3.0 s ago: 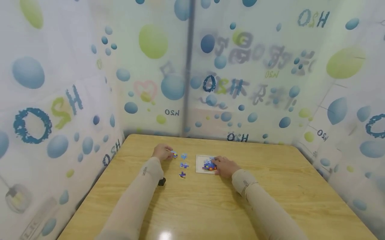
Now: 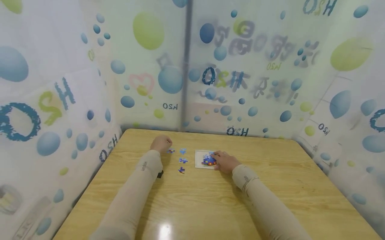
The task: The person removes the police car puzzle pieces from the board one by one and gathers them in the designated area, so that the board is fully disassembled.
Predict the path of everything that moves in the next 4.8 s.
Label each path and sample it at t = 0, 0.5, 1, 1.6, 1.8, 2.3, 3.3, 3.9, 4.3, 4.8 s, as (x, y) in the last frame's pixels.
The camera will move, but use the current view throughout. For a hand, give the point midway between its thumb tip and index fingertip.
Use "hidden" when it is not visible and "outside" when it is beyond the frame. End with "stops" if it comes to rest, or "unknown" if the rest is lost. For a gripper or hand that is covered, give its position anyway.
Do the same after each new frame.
blue puzzle piece with windshield: (207, 160) (207, 160) (207, 160) (207, 160) (207, 160) (207, 160) (208, 157) (208, 157) (206, 155) (192, 154)
left hand: (169, 144) (195, 152) (204, 158) (204, 159) (204, 159) (204, 158) (204, 157) (204, 156) (202, 153) (190, 151)

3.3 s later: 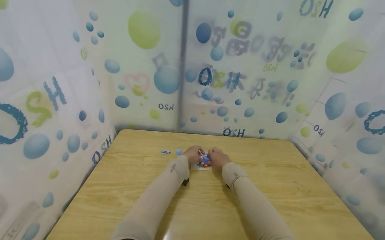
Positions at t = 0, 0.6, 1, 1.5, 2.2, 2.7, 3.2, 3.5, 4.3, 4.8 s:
blue puzzle piece with windshield: (204, 158) (204, 158) (203, 156) (188, 155) (168, 159) (166, 163) stops
left hand: (200, 158) (200, 157) (199, 154) (186, 152) (164, 156) (162, 161) (161, 161) (160, 161) (170, 158) (196, 163)

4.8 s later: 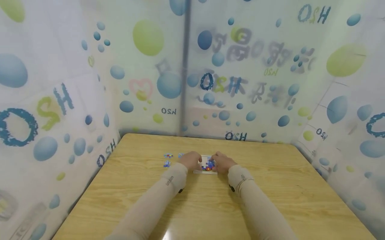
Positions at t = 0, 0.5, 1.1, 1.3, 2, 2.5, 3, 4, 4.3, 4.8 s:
dark blue and red puzzle piece with headlight: (206, 169) (206, 169) (207, 166) (206, 166) (206, 166) (203, 163) (178, 162) (167, 176) stops
left hand: (198, 166) (201, 170) (202, 167) (201, 166) (202, 167) (197, 161) (174, 157) (161, 174) (161, 175) (170, 166)

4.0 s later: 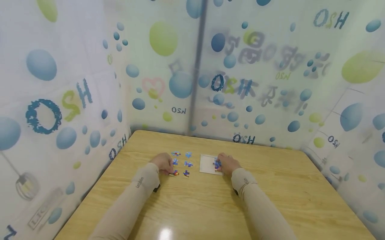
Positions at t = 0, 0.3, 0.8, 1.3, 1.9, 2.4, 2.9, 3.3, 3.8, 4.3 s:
light blue sky corner puzzle piece: (217, 160) (217, 160) (217, 160) (217, 160) (217, 160) (218, 160) (218, 160) (218, 160) (219, 158) (210, 154)
left hand: (169, 171) (169, 171) (177, 164) (202, 164) (211, 162) (211, 164) unknown

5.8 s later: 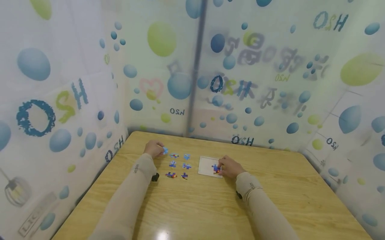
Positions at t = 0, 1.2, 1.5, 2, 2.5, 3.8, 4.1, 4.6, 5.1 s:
left hand: (160, 149) (157, 152) (158, 152) (168, 148) (203, 163) (213, 169) (212, 166) (214, 165) (212, 161)

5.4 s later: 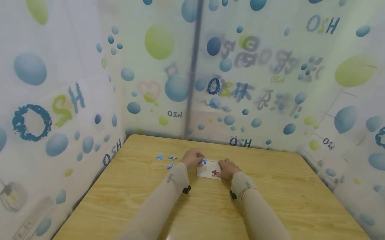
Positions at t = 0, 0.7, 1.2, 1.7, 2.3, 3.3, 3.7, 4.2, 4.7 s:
blue edge puzzle piece: (203, 161) (176, 157) (164, 164) (159, 166) stops
left hand: (201, 158) (172, 154) (159, 161) (154, 166) (153, 165) (209, 174) (212, 174) (216, 171) (214, 170)

